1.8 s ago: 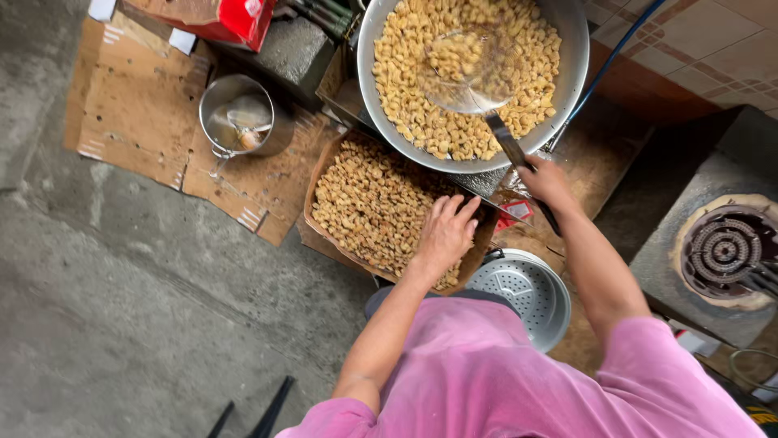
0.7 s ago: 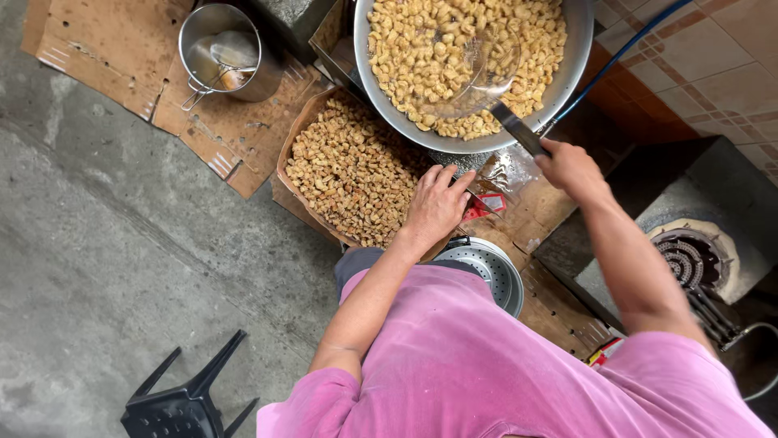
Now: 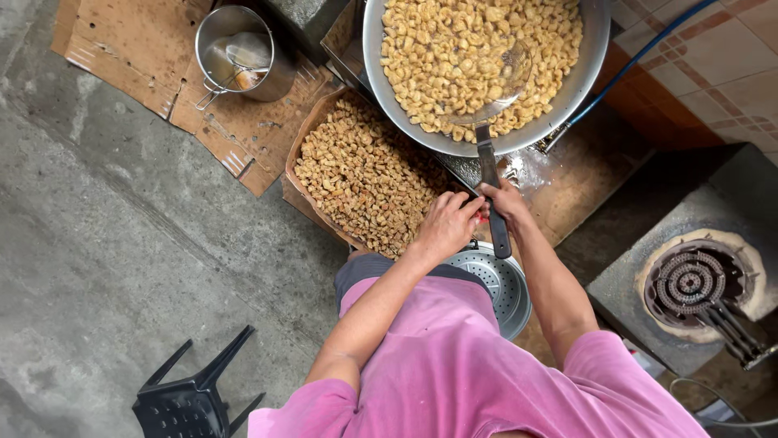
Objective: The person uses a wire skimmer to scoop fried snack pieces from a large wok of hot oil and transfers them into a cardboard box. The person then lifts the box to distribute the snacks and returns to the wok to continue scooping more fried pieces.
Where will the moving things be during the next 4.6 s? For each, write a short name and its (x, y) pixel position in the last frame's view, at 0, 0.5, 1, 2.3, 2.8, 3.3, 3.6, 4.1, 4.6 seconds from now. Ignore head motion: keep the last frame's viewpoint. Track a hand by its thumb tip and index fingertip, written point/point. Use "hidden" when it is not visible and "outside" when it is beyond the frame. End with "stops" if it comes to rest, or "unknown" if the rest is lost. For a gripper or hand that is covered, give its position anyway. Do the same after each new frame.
wire skimmer with black handle: (483, 125) (566, 62) (552, 85) (566, 33) (538, 2) (538, 83) (501, 109) (501, 86) (513, 142)
left hand: (476, 220)/(482, 198) (475, 224)/(481, 201) (470, 226)/(474, 203) (476, 185)/(476, 159) (481, 181)/(479, 154) (478, 183)/(479, 155) (467, 195)/(467, 169) (450, 211)/(450, 187) (438, 232)/(444, 210)
right hand: (485, 187)/(486, 191) (569, 152)/(585, 134) (534, 155)/(542, 150) (597, 113)/(612, 108) (580, 57)/(584, 45) (590, 160)/(602, 148) (540, 180)/(544, 174) (508, 166)/(519, 162) (478, 204)/(488, 202)

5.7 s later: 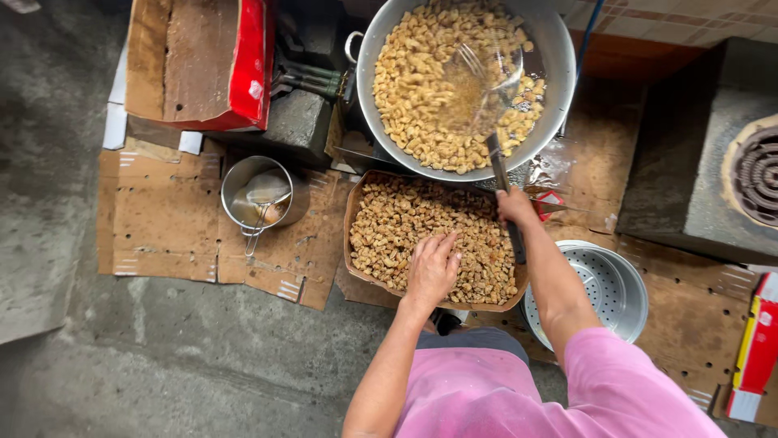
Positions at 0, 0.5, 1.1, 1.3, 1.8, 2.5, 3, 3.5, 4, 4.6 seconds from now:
wire skimmer with black handle: (492, 131) (522, 112) (479, 157) (479, 146) (458, 143) (514, 167) (457, 218) (435, 198) (431, 187) (446, 207)
left hand: (457, 254)/(451, 231) (463, 248)/(459, 225) (428, 250)/(431, 227) (407, 241)/(412, 218) (407, 245)/(412, 223) (440, 280)/(444, 244) (372, 285)/(374, 247) (347, 292)/(358, 250) (364, 281)/(365, 244) (368, 298)/(375, 277)
right hand: (495, 186)/(499, 193) (520, 187)/(529, 187) (452, 197)/(453, 205) (451, 202)/(454, 210) (442, 208)/(444, 218) (475, 244)/(484, 247) (390, 248)/(394, 253) (366, 243)/(372, 251) (375, 234)/(379, 238) (382, 257)/(401, 260)

